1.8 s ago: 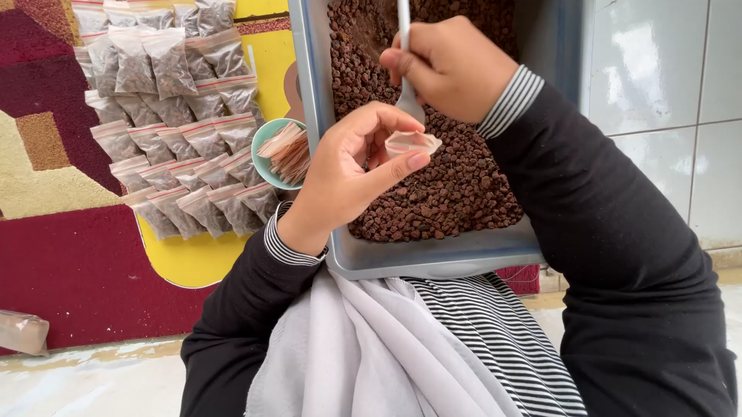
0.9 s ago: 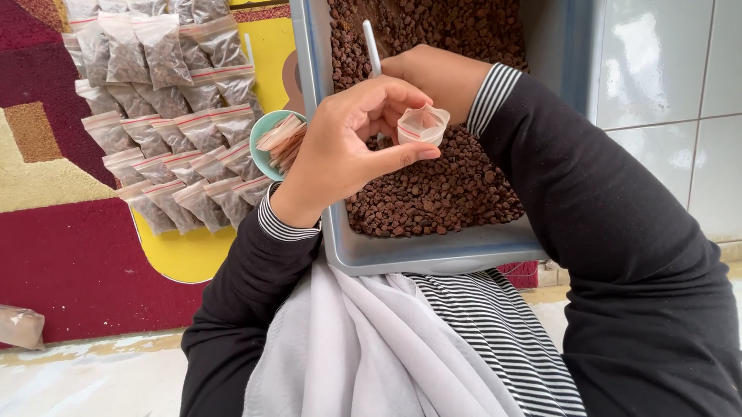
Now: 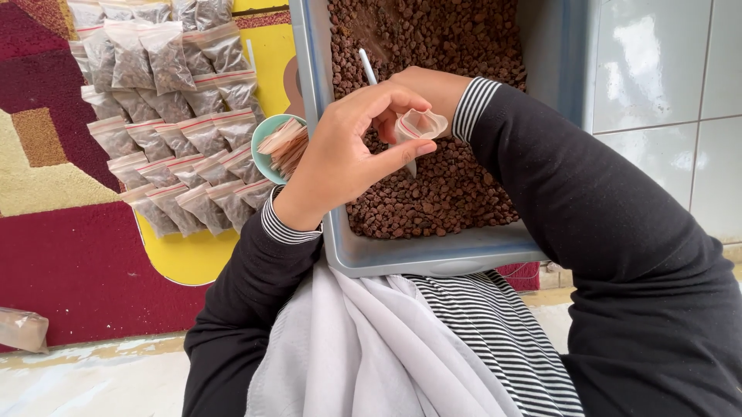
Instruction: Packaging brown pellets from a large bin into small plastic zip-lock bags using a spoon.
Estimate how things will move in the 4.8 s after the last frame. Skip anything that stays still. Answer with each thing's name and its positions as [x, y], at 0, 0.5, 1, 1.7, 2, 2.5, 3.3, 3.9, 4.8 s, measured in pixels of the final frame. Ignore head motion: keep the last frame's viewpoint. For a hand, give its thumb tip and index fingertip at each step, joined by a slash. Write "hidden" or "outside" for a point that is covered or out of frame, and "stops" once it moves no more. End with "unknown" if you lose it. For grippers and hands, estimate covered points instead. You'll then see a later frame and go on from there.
white plastic spoon: [386, 110] [397, 64] [446, 34] [488, 30] [485, 47] [514, 8] [392, 116] [395, 120] [393, 46]
small clear zip-lock bag: [420, 129] [422, 147] [429, 163] [421, 140] [422, 145] [418, 131] [417, 138] [421, 142] [431, 181]
left hand: [431, 148]/[425, 119] [434, 167]/[426, 144] [439, 183]/[433, 154] [429, 157]/[424, 129] [435, 164]/[424, 135] [432, 146]/[429, 118] [416, 142]/[430, 115] [429, 159]/[432, 120] [439, 200]/[442, 170]
right hand: [394, 112]/[395, 116] [382, 60]/[402, 93] outside/[431, 18] [497, 5]/[445, 78] [499, 26]/[443, 77] outside/[462, 32] [389, 109]/[390, 116] [389, 82]/[396, 93] [381, 21]/[389, 70]

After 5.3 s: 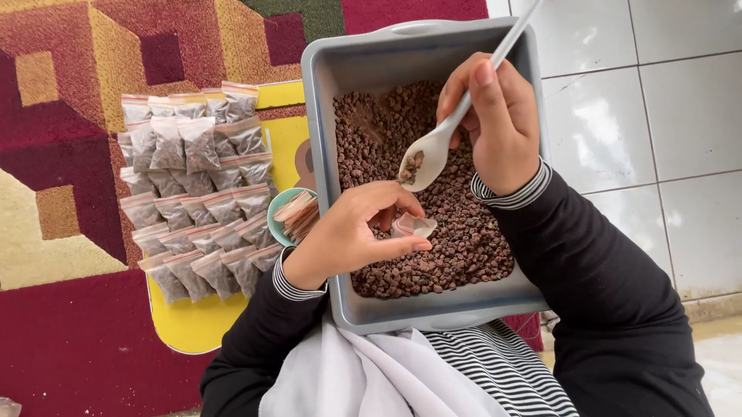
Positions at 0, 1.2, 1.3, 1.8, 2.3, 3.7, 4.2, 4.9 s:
white plastic spoon: [466, 104] [380, 131] [371, 142] [370, 140] [376, 174] [408, 165] [442, 156] [382, 142]
small clear zip-lock bag: [413, 229] [391, 189] [395, 193] [408, 180] [398, 183] [390, 196] [393, 201] [400, 193]
left hand: [424, 248]/[417, 221] [400, 200]/[401, 174] [408, 205]/[410, 179] [418, 204]/[417, 170] [405, 203]/[409, 171] [407, 206]/[405, 188] [399, 198]/[407, 189] [394, 212]/[412, 175]
right hand: [484, 67]/[451, 99] [380, 144]/[380, 148] [378, 182]/[373, 165] [378, 185]/[376, 176] [381, 187]/[375, 181] [399, 168]/[390, 182] [452, 161]/[404, 163] [380, 148]/[377, 152]

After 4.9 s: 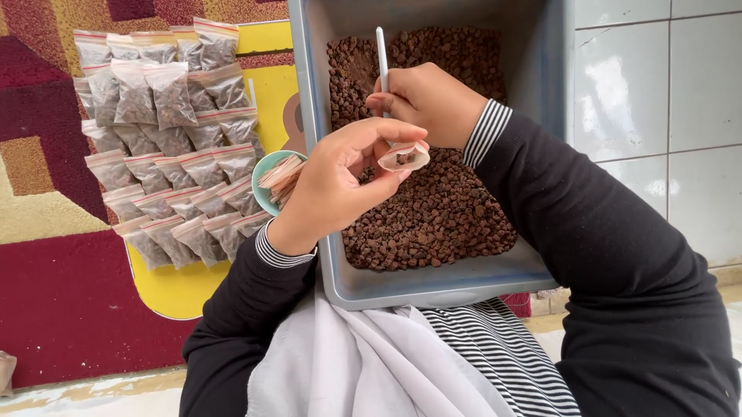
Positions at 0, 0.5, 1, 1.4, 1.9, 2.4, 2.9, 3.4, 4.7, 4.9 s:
white plastic spoon: [385, 93] [364, 103] [368, 102] [401, 72] [471, 65] [512, 96] [400, 69] [362, 120] [393, 90] [418, 74]
small clear zip-lock bag: [405, 158] [411, 170] [407, 165] [420, 206] [419, 195] [414, 174] [399, 159] [406, 162] [418, 186] [417, 189]
left hand: [397, 179]/[420, 136] [417, 188]/[426, 158] [415, 183]/[416, 155] [427, 231]/[431, 199] [428, 219]/[431, 182] [420, 194]/[425, 148] [413, 180]/[409, 142] [417, 184]/[417, 151] [425, 207]/[429, 174] [424, 211]/[428, 181]
right hand: [383, 101]/[379, 105] [366, 120]/[365, 124] [362, 110]/[369, 128] [388, 43]/[395, 82] [508, 1]/[464, 44] [503, 84]/[463, 114] [392, 67]/[388, 82] [375, 139]/[369, 132] [382, 74]/[389, 105] [422, 23]/[409, 66]

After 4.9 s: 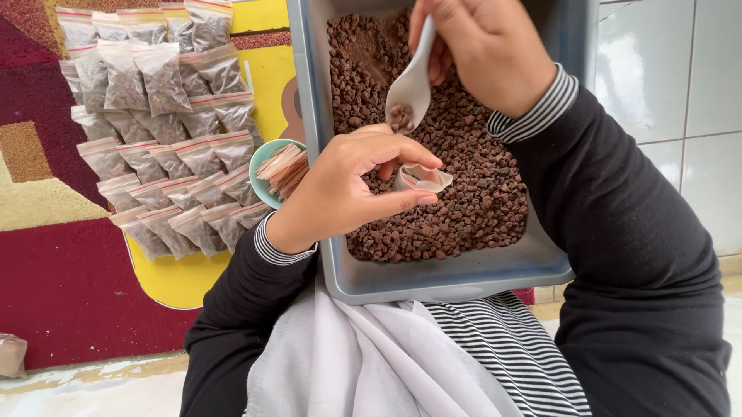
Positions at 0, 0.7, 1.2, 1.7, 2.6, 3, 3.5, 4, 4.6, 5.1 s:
white plastic spoon: [424, 52] [499, 72] [527, 83] [435, 47] [376, 119] [380, 95] [438, 46] [509, 65] [552, 22] [432, 125]
small clear zip-lock bag: [422, 180] [423, 174] [421, 171] [422, 166] [415, 149] [421, 161] [425, 171] [421, 166] [416, 154] [390, 141]
left hand: [429, 203]/[434, 170] [429, 197]/[429, 160] [427, 196]/[432, 153] [428, 193]/[437, 148] [424, 164]/[438, 133] [430, 186]/[442, 147] [429, 200]/[441, 157] [428, 194]/[428, 147] [423, 169]/[436, 133] [379, 120]/[401, 107]
right hand: outside/[415, 43] [548, 18]/[478, 61] [570, 60]/[494, 74] [449, 7]/[423, 20] [394, 137]/[387, 136] [372, 102]/[382, 112] outside/[437, 8] outside [606, 21]/outside [413, 161]/[404, 149]

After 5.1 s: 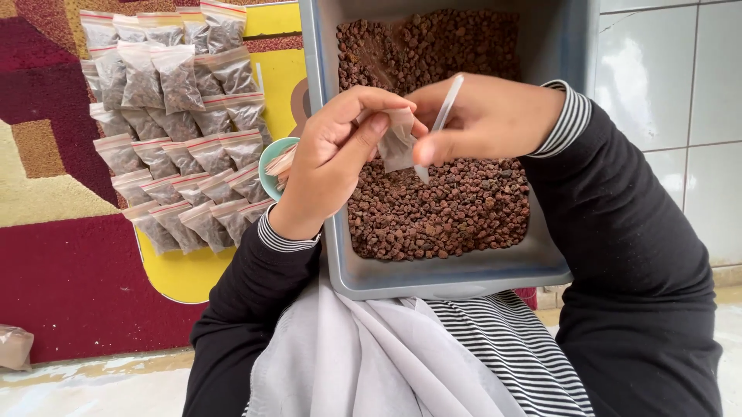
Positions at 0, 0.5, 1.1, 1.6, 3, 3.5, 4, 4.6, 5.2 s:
white plastic spoon: [437, 125] [434, 122] [414, 166] [415, 80] [395, 124] [417, 84] [489, 60] [504, 89] [504, 70]
small clear zip-lock bag: [397, 139] [401, 110] [402, 115] [408, 121] [421, 138] [427, 161] [434, 177] stops
left hand: [386, 119]/[407, 107] [411, 141]/[403, 99] [408, 133]/[403, 113] [416, 137]/[414, 107] [432, 155]/[437, 127] [437, 181]/[430, 159] [446, 201]/[437, 175] [444, 202]/[431, 170] [444, 199]/[442, 164]
right hand: [418, 159]/[409, 149] [423, 147]/[411, 149] [398, 165]/[397, 158] [420, 110]/[401, 97] [402, 146]/[395, 139] [400, 57]/[410, 85] outside/[502, 19] [552, 25]/[507, 59] [556, 1]/[512, 30]

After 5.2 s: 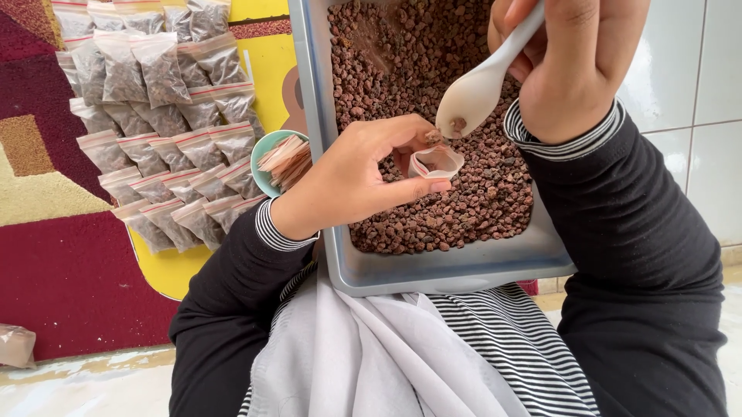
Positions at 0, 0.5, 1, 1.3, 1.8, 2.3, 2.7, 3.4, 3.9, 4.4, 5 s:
white plastic spoon: [508, 52] [529, 74] [448, 45] [397, 81] [378, 102] [383, 90] [406, 72] [487, 50] [531, 78] [433, 46] [438, 86]
small clear zip-lock bag: [435, 164] [436, 162] [433, 152] [431, 144] [429, 146] [432, 154] [435, 179] [431, 164] [428, 156] [405, 108] [386, 86]
left hand: [444, 191]/[441, 155] [442, 188]/[452, 144] [441, 182]/[464, 112] [437, 167]/[455, 124] [437, 165]/[456, 128] [438, 179]/[452, 140] [440, 202]/[449, 171] [437, 190]/[438, 157] [434, 181]/[445, 141] [394, 102]/[416, 59] [405, 126]/[386, 62]
right hand: outside/[517, 8] [612, 13]/[557, 4] [446, 15]/[428, 38] [398, 103]/[411, 106] [395, 132]/[391, 132] [380, 108]/[407, 123] [391, 42]/[402, 74] outside/[486, 19] [538, 44]/[499, 72] [419, 74]/[417, 79] [409, 127]/[425, 122]

